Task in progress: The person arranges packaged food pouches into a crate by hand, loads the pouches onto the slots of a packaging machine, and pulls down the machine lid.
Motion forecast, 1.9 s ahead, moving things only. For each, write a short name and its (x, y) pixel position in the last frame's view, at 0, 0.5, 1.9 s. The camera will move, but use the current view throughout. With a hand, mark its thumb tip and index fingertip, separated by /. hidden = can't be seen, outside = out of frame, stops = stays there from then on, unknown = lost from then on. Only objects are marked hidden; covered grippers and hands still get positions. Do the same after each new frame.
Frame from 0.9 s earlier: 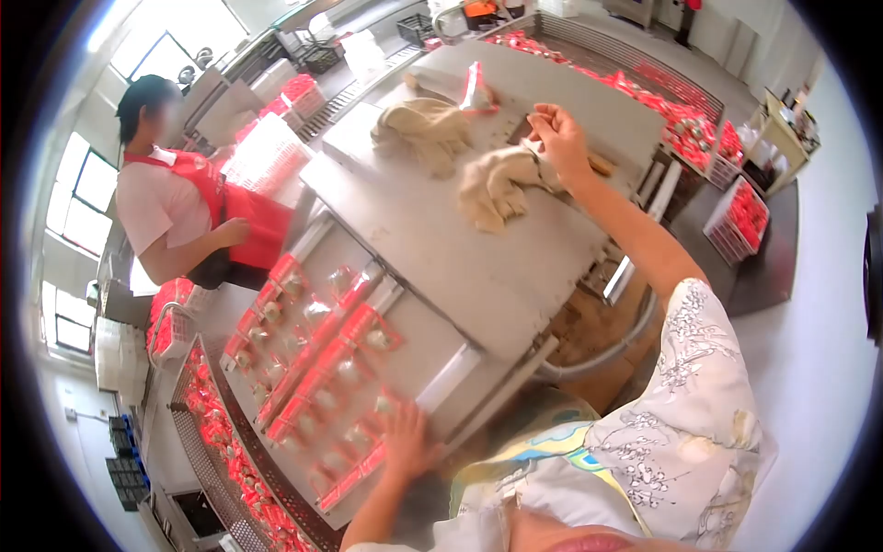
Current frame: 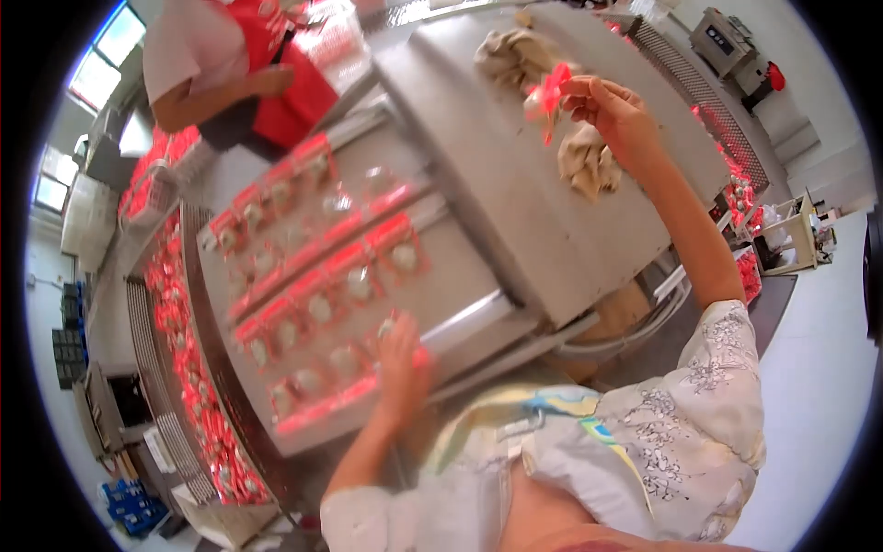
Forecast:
red and clear food pouch: (546, 99) (434, 309) (439, 292)
left hand: (430, 355)/(416, 323) (423, 309)/(433, 321) (427, 317)/(408, 292)
right hand: (593, 82)/(563, 85) (420, 297)/(426, 310) (465, 295)/(469, 292)

